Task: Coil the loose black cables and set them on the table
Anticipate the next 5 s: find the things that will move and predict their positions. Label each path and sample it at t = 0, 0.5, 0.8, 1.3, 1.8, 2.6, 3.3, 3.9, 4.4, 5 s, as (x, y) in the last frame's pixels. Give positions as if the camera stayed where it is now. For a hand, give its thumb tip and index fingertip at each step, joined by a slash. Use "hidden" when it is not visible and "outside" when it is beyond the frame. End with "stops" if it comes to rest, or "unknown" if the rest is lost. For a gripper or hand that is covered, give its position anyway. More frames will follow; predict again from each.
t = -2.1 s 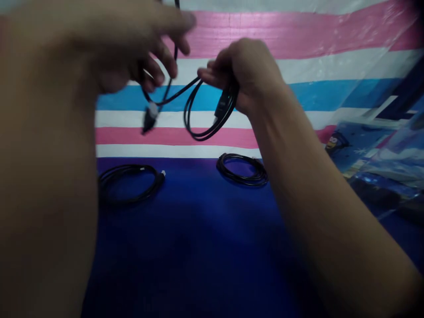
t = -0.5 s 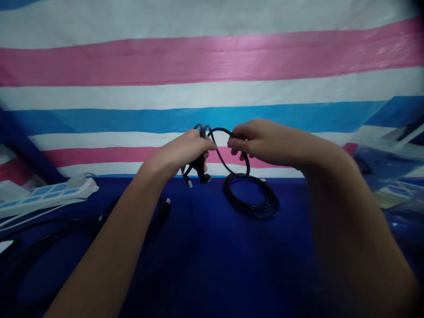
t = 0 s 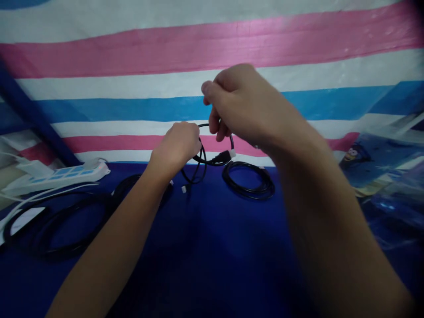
black HDMI cable: (204, 154) (187, 108) (205, 115) (192, 147) (192, 122) (209, 129) (217, 132) (197, 145) (181, 164) (196, 121)
left hand: (188, 143)/(194, 145) (169, 53)/(150, 67) (186, 74)/(176, 101) (192, 112)/(173, 122) (167, 71)/(151, 84) (225, 66)/(213, 103) (192, 121)/(195, 127) (196, 108)/(196, 109) (202, 141)/(199, 110) (205, 72)/(194, 38)

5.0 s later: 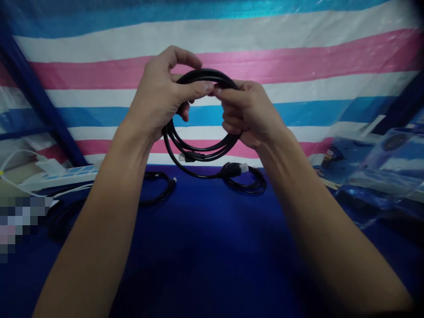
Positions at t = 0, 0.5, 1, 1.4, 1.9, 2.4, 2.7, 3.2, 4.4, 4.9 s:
black HDMI cable: (202, 119) (178, 68) (224, 99) (231, 118) (246, 92) (233, 101) (232, 107) (224, 112) (229, 105) (256, 69)
left hand: (210, 88)/(203, 69) (143, 51)/(146, 76) (213, 79)/(207, 67) (220, 69)/(214, 85) (198, 39)/(234, 50) (201, 24)/(213, 56) (220, 40)/(218, 58) (225, 69)/(224, 77) (208, 42)/(209, 79) (188, 51)/(221, 75)
right hand: (214, 93)/(221, 96) (247, 39)/(214, 63) (238, 92)/(233, 93) (230, 101)/(234, 111) (256, 60)/(255, 68) (241, 82)/(244, 66) (237, 82)/(234, 68) (229, 64)/(236, 84) (227, 83)/(244, 82) (281, 56)/(303, 58)

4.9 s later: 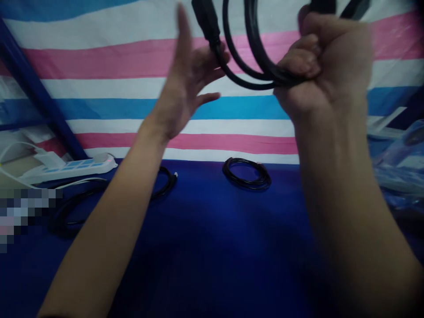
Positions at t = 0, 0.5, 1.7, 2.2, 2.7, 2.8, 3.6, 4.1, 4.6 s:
black HDMI cable: (268, 49) (258, 69) (252, 64) (236, 96) (241, 67) (231, 58) (253, 153) (252, 169) (249, 172)
left hand: (190, 23)/(229, 54) outside/(254, 18) outside/(246, 22) (204, 70)/(217, 67) (247, 37)/(214, 66) (220, 35)/(197, 69) (253, 125)/(247, 136) (245, 156)/(240, 159) (241, 155)/(240, 150)
right hand: (299, 33)/(329, 31) (272, 36)/(293, 17) (279, 50)/(291, 5) (244, 80)/(237, 65) (242, 67)/(247, 67) (239, 54)/(241, 66) (251, 144)/(247, 144) (248, 168)/(246, 164) (243, 155)/(241, 149)

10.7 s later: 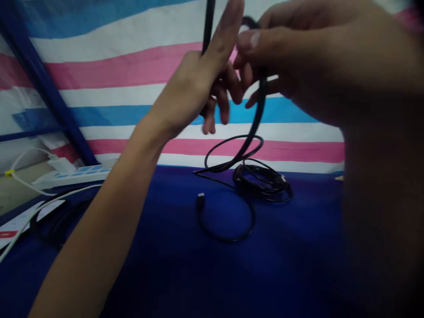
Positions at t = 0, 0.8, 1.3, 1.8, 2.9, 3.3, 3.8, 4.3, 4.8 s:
black HDMI cable: (238, 150) (189, 143) (174, 123) (199, 110) (216, 102) (224, 104) (228, 110) (232, 88) (222, 115)
left hand: (226, 9)/(235, 100) (205, 14)/(212, 34) outside/(133, 15) (211, 63)/(207, 76) (205, 49)/(216, 93) (236, 29)/(211, 87) (238, 39)/(212, 80) (236, 71)/(224, 81) (213, 86)/(213, 85)
right hand: (251, 37)/(249, 69) (204, 153)/(201, 143) (209, 113)/(208, 116) (192, 80)/(203, 105) unknown

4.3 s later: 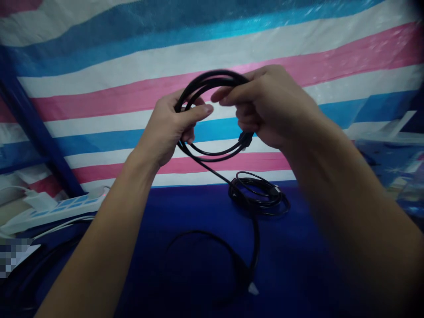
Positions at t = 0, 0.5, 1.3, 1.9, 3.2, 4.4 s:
black HDMI cable: (214, 117) (208, 141) (199, 75) (215, 99) (220, 111) (237, 90)
left hand: (215, 104)/(206, 112) (198, 114)/(197, 114) (223, 115)/(225, 127) (178, 116)/(178, 121) (191, 141)/(194, 134) (194, 83)/(201, 100)
right hand: (224, 107)/(222, 104) (197, 90)/(217, 120) unknown

